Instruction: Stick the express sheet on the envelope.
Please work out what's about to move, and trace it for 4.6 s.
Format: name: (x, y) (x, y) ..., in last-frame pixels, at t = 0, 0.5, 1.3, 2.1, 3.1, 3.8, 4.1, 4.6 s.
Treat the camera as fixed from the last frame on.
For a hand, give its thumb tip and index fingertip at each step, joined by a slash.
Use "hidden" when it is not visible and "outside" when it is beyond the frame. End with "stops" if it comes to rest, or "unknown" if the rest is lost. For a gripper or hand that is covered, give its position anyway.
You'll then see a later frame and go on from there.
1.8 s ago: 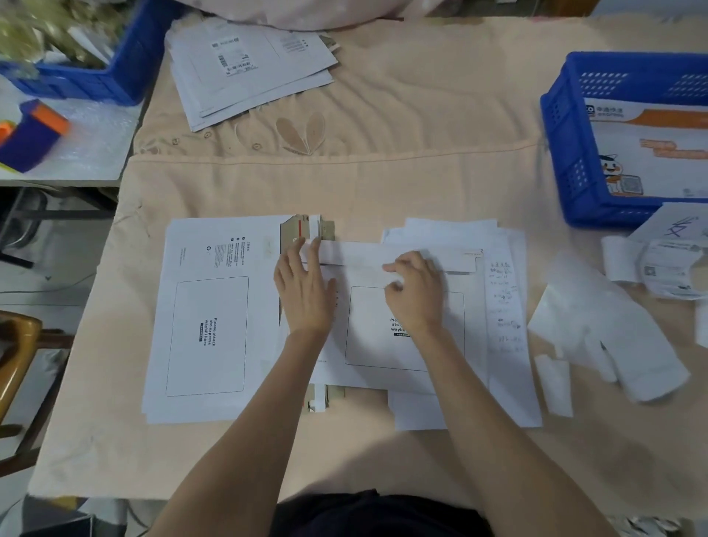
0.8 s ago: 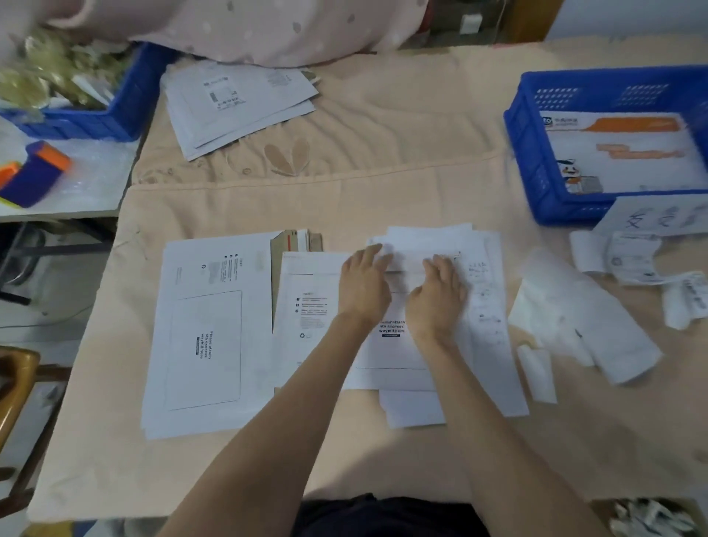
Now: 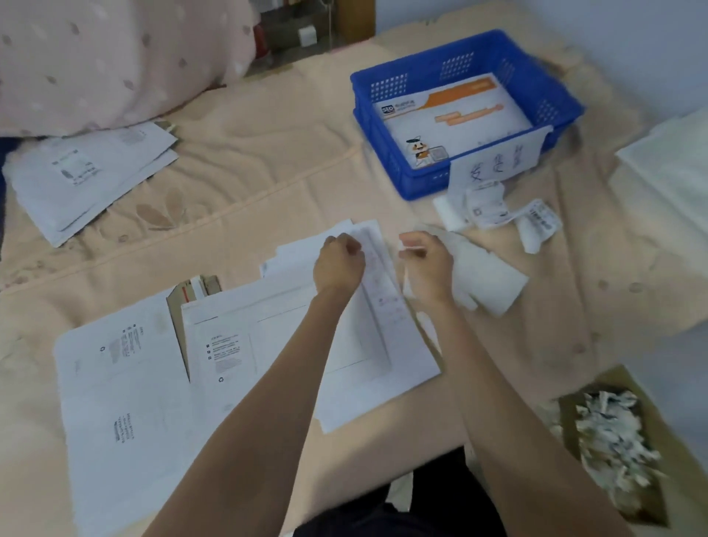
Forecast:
printed express label: hidden hidden (519, 199) (488, 248) stops
left hand: (353, 250)/(355, 246) (484, 271)/(490, 261) (526, 197)/(513, 220) (484, 215)/(484, 222) (478, 233)/(486, 240) (480, 227)/(489, 227) (480, 225)/(484, 228) (487, 219)/(483, 225)
right hand: (408, 255)/(400, 240) (509, 275)/(545, 282) (524, 231)/(536, 200) (481, 225)/(489, 220) (486, 224)/(484, 225) (490, 224)/(487, 225) (484, 224)/(484, 220) (485, 225)/(481, 223)

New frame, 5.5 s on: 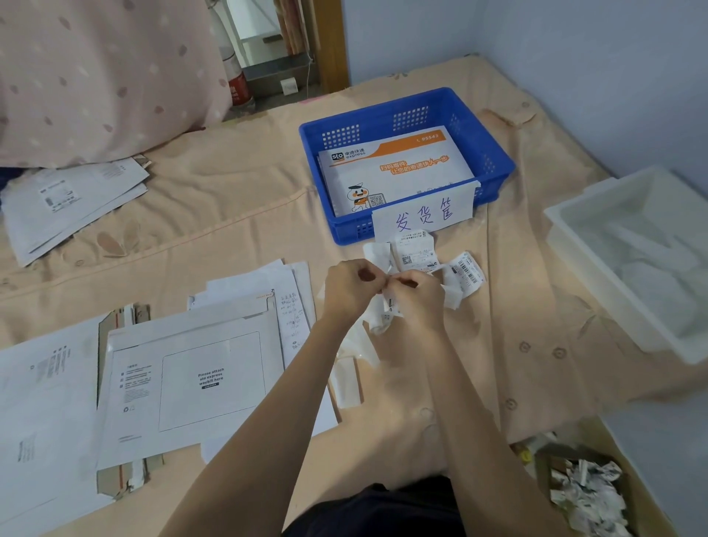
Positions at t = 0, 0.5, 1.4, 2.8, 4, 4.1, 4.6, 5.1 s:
left hand: (379, 277)/(385, 281) (379, 278)/(383, 286) (371, 269)/(374, 277) (365, 276)/(366, 284) (379, 291)/(386, 297) (378, 286)/(385, 293) (374, 283)/(377, 287) (375, 283)/(375, 287)
right hand: (390, 281)/(387, 278) (389, 275)/(388, 276) (387, 276)/(384, 279) (379, 278)/(373, 284) (392, 282)/(385, 286) (392, 280)/(380, 291) (374, 281)/(376, 279) (378, 284)/(376, 281)

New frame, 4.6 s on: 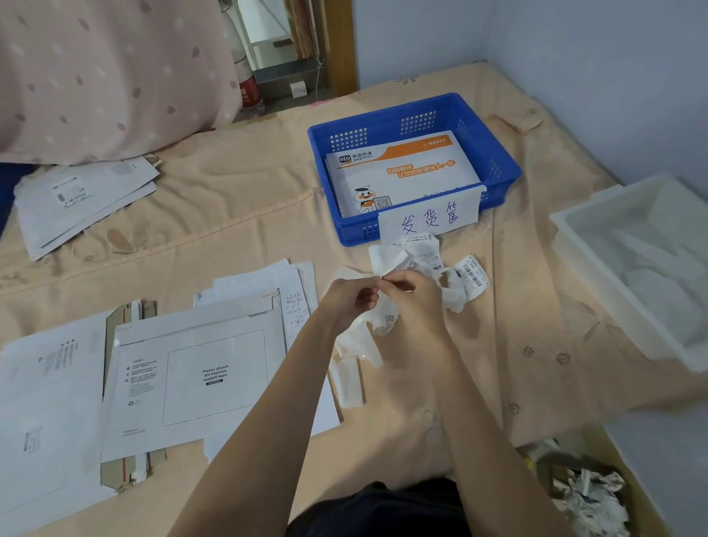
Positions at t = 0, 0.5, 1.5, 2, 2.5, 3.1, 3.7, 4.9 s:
left hand: (380, 283)/(382, 287) (381, 283)/(380, 288) (372, 284)/(378, 291) (379, 277)/(389, 288) (369, 266)/(373, 285) (377, 267)/(380, 285) (377, 279)/(374, 290) (372, 254)/(371, 288)
right hand: (380, 282)/(382, 280) (383, 284)/(382, 282) (377, 279)/(376, 277) (387, 280)/(379, 287) (392, 275)/(384, 284) (386, 274)/(382, 276) (398, 273)/(387, 283) (398, 263)/(381, 276)

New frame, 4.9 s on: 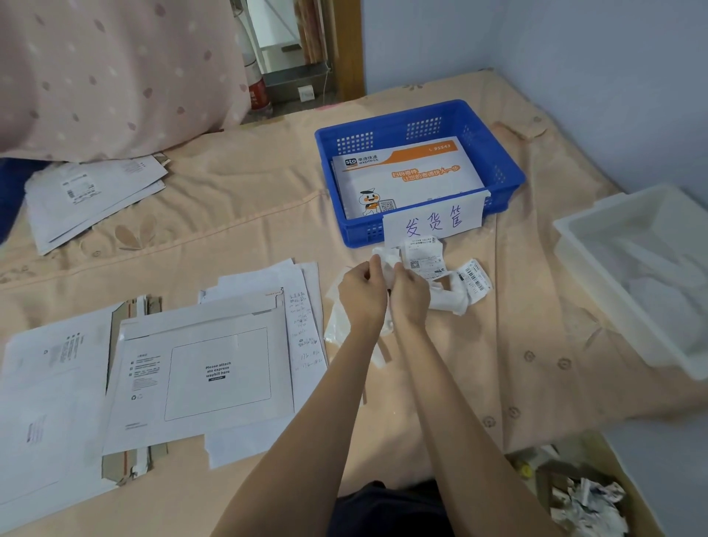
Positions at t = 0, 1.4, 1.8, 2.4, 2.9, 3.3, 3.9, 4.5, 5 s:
printed express label: (386, 279) (384, 281) (381, 280) (381, 281) (380, 290) (380, 292) (381, 295) stops
left hand: (377, 255)/(375, 288) (352, 262)/(366, 286) (368, 257)/(374, 284) (365, 258)/(373, 280) (360, 270)/(366, 284) (357, 274)/(359, 291) (349, 279)/(348, 295) (344, 283)/(339, 298) (339, 287)/(335, 299)
right hand: (402, 265)/(385, 277) (399, 245)/(384, 257) (387, 258)/(380, 272) (391, 258)/(383, 274) (389, 267)/(387, 275) (391, 269)/(387, 276) (396, 272)/(392, 285) (400, 274)/(395, 290) (399, 276)/(398, 289)

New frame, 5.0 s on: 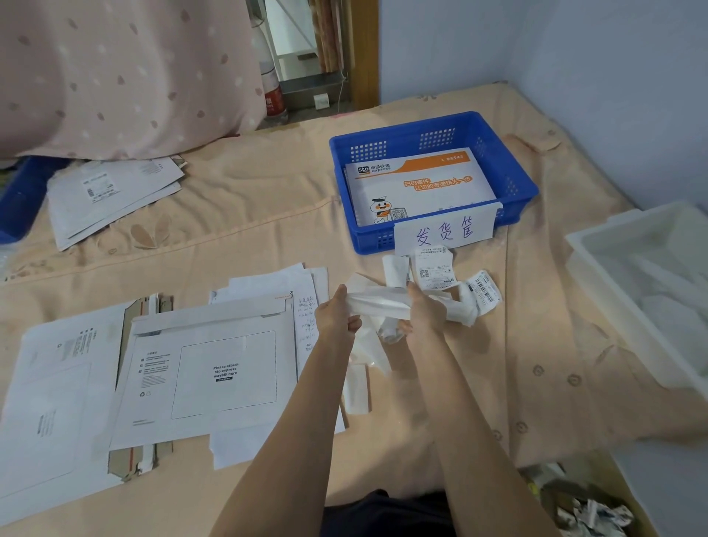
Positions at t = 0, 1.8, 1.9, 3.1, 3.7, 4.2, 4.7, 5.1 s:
printed express label: (395, 304) (451, 300) (449, 304) hidden (482, 285) (444, 294) (367, 299) (256, 347)
translucent label backing paper: (362, 301) (388, 311) (392, 307) (414, 299) (400, 296) (399, 315) stops
left hand: (349, 292)/(344, 304) (363, 280)/(346, 292) (367, 284)/(356, 295) (421, 328)/(435, 270) (399, 320)/(404, 266) (404, 258)/(422, 256) (355, 304)/(367, 291) (240, 331)/(247, 331)
right hand: (409, 284)/(407, 297) (472, 286)/(469, 294) (469, 286)/(465, 291) unknown

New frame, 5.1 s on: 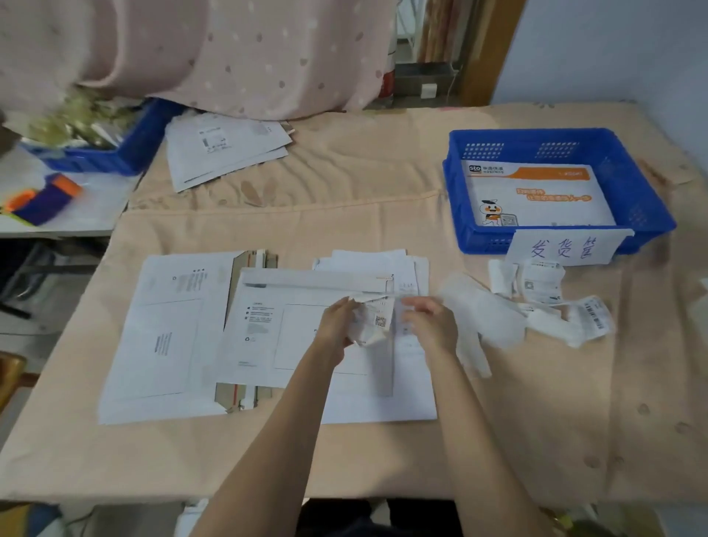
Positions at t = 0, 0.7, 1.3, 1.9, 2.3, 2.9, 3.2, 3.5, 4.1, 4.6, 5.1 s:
printed express label: (372, 321) (325, 332) (325, 333) (325, 334) (325, 335) (323, 332) (324, 334) (325, 330) (324, 336) stops
left hand: (358, 303)/(367, 304) (309, 317)/(299, 313) (315, 321)/(319, 310) (315, 322)/(318, 308) (316, 323)/(319, 310) (314, 322)/(318, 307) (313, 322)/(318, 308) (309, 321)/(319, 307) (319, 339)/(318, 308) (312, 355)/(318, 309) (314, 365)/(316, 308)
right hand: (402, 315)/(400, 303) (339, 324)/(344, 325) (339, 327)/(333, 311) (339, 327)/(334, 309) (339, 326)/(335, 309) (339, 320)/(341, 304) (343, 326)/(335, 309) (337, 326)/(342, 304) (334, 337)/(346, 349) (339, 355)/(345, 348) (332, 360)/(346, 360)

